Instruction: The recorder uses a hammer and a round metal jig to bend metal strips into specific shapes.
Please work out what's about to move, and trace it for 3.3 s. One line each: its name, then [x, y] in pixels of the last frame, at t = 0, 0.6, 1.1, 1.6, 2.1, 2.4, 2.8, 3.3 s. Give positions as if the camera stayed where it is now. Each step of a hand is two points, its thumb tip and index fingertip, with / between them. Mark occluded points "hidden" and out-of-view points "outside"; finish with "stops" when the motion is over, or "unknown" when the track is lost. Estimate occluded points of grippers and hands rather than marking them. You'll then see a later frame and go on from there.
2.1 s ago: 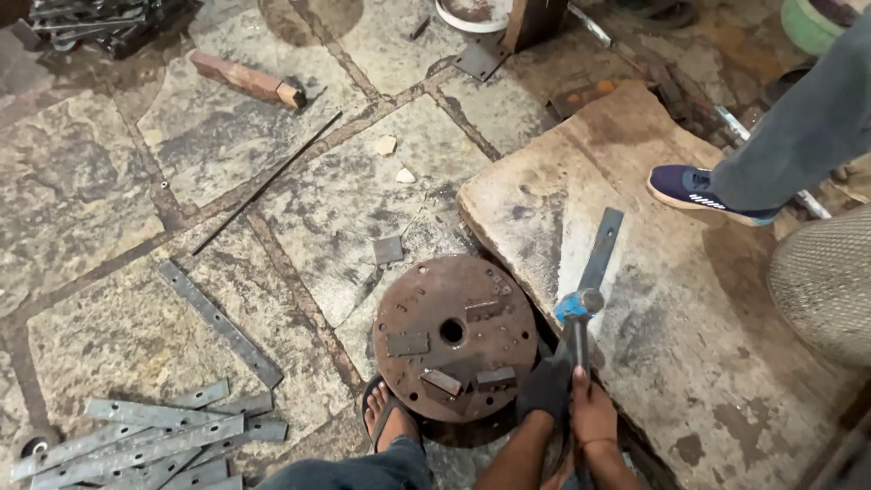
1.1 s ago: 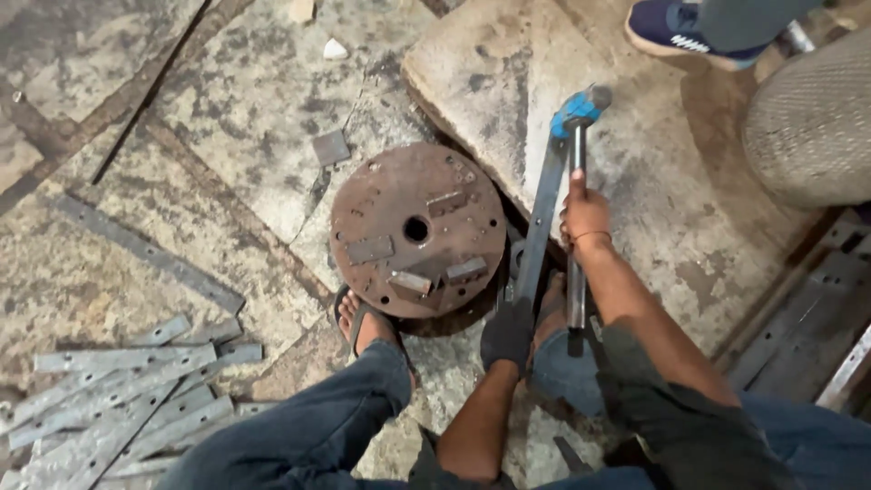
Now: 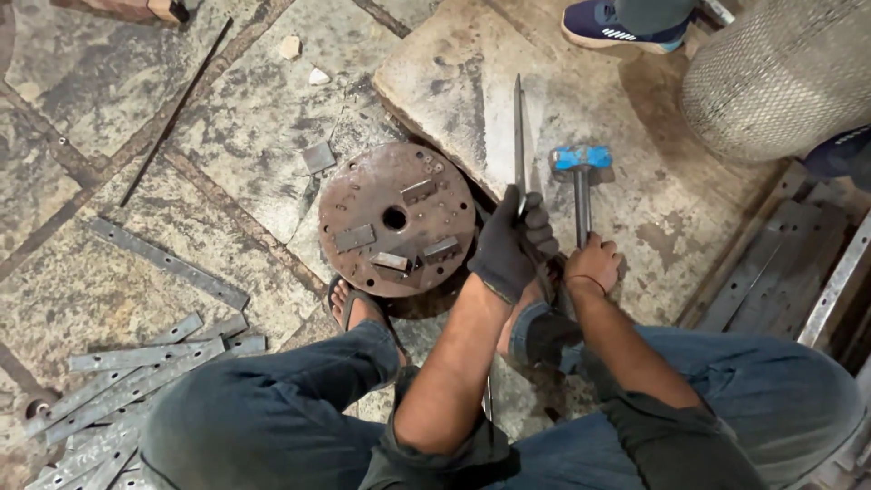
hammer with blue head: [582, 211] [581, 213] [581, 214] [582, 213] [586, 235] stops
flat metal strip with holes: [520, 170] [520, 174] [526, 168] [528, 176] [519, 207] [468, 204] [373, 268] [137, 427]
left hand: [510, 187]/[531, 204] [524, 189]/[549, 209] [553, 201]/[527, 173] [554, 206]/[530, 188] [537, 287]/[520, 263] [535, 271]/[520, 286] [552, 283]/[544, 282] [516, 302]/[511, 291]
right hand: [579, 249]/[591, 235] [582, 255]/[592, 237] [574, 250]/[593, 238] [578, 250]/[593, 241] [522, 227]/[532, 229] [504, 224]/[514, 216] [278, 343]/[259, 311] [674, 36]/outside

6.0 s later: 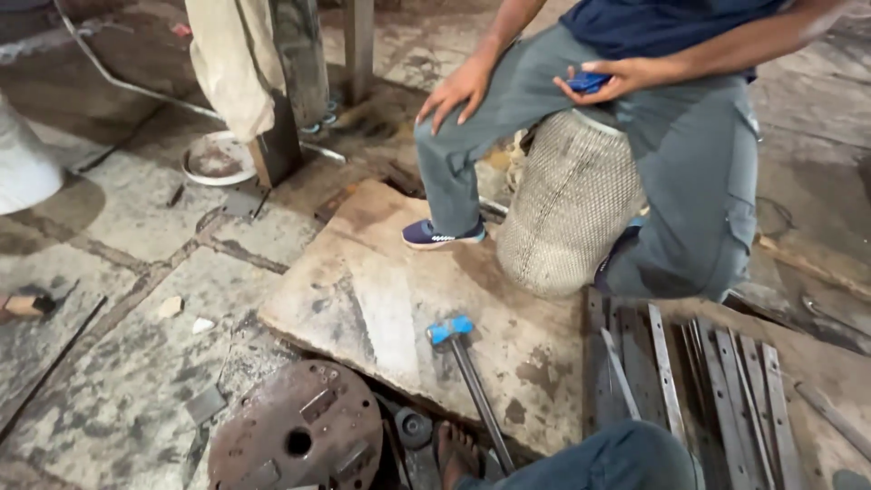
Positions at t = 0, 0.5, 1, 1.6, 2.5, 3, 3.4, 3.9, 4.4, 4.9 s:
flat metal strip with holes: [622, 381] [583, 351] [456, 335] [482, 378] [452, 364] [424, 384] [422, 393] stops
long narrow steel bar: [396, 452] [396, 452] [396, 452] outside [357, 384] [371, 387] [378, 394] [384, 396] stops
right hand: [631, 460]/[640, 432] [602, 368]/[603, 356] [450, 392]/[459, 376] [470, 392]/[479, 399] [452, 392]/[464, 398] [427, 413]/[438, 413] [425, 418]/[436, 420] stops

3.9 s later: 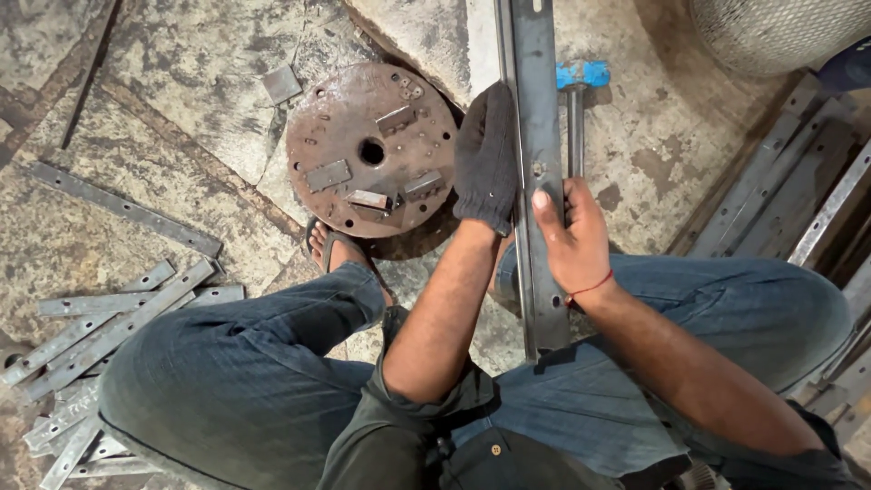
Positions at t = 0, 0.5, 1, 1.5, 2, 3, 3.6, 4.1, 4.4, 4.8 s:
flat metal strip with holes: [542, 169] [540, 168] [544, 168] [541, 172] [540, 173] [533, 179] [526, 179] [519, 184] stops
long narrow steel bar: [517, 158] [515, 162] [518, 162] [515, 172] [511, 173] [513, 163] [639, 135] [738, 140] [746, 154] [766, 167]
left hand: [502, 95]/[509, 86] [500, 95]/[511, 90] [505, 94]/[515, 87] [499, 100]/[509, 89] [494, 102]/[515, 99] [487, 107]/[507, 109] [477, 112]/[492, 110] [471, 118]/[485, 112] [471, 121]/[476, 111] [467, 125]/[483, 120]
right hand: [537, 198]/[545, 204] [538, 198]/[544, 203] [539, 198]/[545, 204] [541, 199]/[545, 208] [539, 200]/[546, 209] [532, 206]/[537, 208] [526, 212]/[536, 192] [521, 210]/[530, 204] stops

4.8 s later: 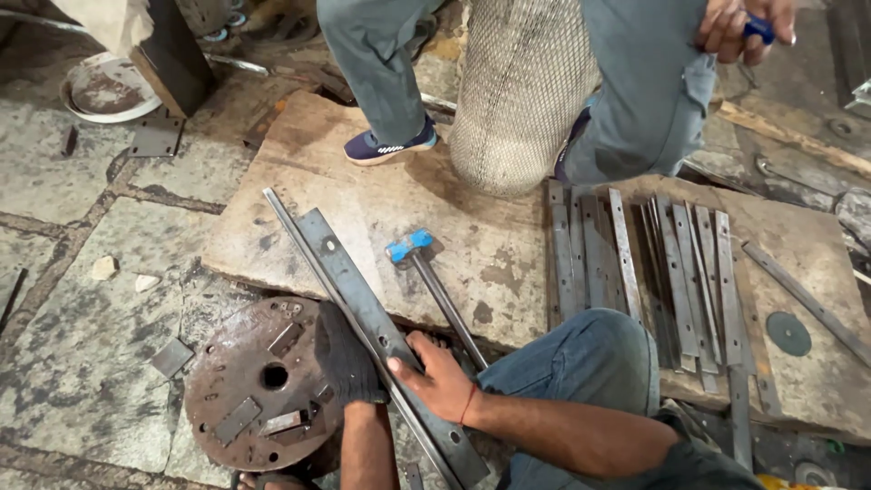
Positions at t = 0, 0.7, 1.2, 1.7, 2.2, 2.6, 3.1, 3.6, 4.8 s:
flat metal strip with holes: [384, 342] [388, 337] [390, 340] [387, 313] [399, 333] [402, 317] stops
long narrow steel bar: [362, 340] [365, 332] [368, 338] [363, 314] [375, 334] [368, 313] [377, 317] [378, 324] [376, 316]
left hand: [325, 311]/[342, 299] [331, 306]/[348, 297] [330, 305]/[348, 294] [334, 299]/[348, 288] [343, 298]/[360, 288] [335, 285]/[355, 275] stops
right hand: [390, 360]/[403, 350] [395, 354]/[404, 346] [396, 359]/[401, 349] [398, 343]/[407, 331] [404, 361]/[413, 330] [404, 347]/[414, 343] stops

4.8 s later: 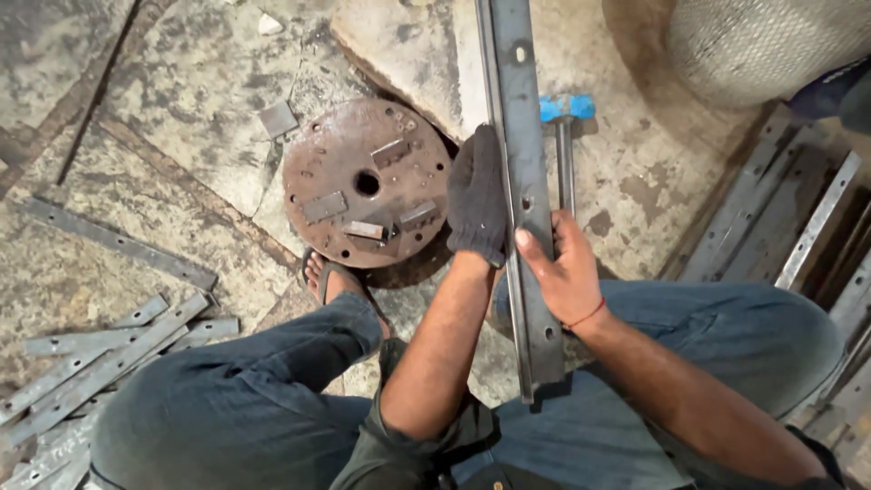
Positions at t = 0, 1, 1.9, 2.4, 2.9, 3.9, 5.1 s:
flat metal strip with holes: [531, 204] [527, 207] [527, 206] [530, 211] [531, 210] [558, 197] [537, 212]
left hand: [485, 132]/[504, 136] [481, 138]/[502, 142] [486, 134]/[499, 134] [484, 140]/[505, 146] [485, 140]/[506, 147] [475, 142]/[491, 137] [494, 147]/[508, 152]
right hand: [520, 235]/[530, 232] [518, 237]/[527, 235] [518, 235]/[525, 228] [521, 243]/[530, 237] [522, 241]/[530, 238] [567, 211]/[561, 215] [532, 232]/[543, 218]

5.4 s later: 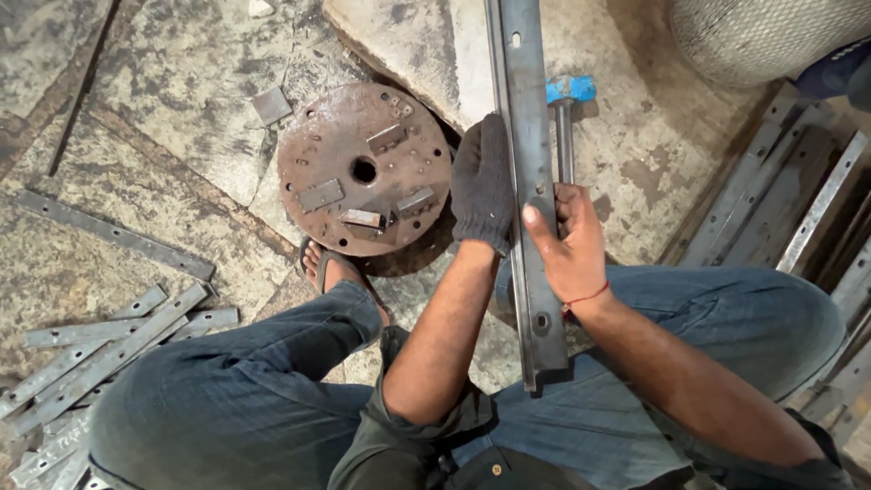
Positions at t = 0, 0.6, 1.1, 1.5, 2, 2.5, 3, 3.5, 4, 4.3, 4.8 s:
flat metal strip with holes: [536, 188] [536, 187] [558, 185] [550, 183] [540, 184] [555, 194] [572, 183] [554, 184] [553, 184] [551, 190] [544, 198]
long narrow steel bar: [512, 180] [510, 178] [498, 172] [502, 175] [516, 180] [514, 179] [518, 165] [529, 179] [527, 182] [526, 183] [496, 204]
left hand: [495, 121]/[508, 126] [493, 121]/[506, 122] [476, 117]/[494, 114] [485, 123]/[500, 119] [504, 129]/[517, 136] [498, 128]/[518, 131] [499, 126]/[516, 123] [514, 133]/[527, 138] [514, 133]/[526, 138] [515, 140]/[522, 136] [502, 173]/[495, 167]
right hand: [529, 210]/[544, 193] [523, 215]/[546, 190] [534, 211]/[559, 182] [538, 207]/[549, 187] [535, 207]/[549, 183] [528, 218]/[566, 183] [574, 189]/[562, 209] [557, 188]/[554, 213] [557, 191]/[549, 209] [557, 194]/[546, 212] [543, 206]/[538, 206]

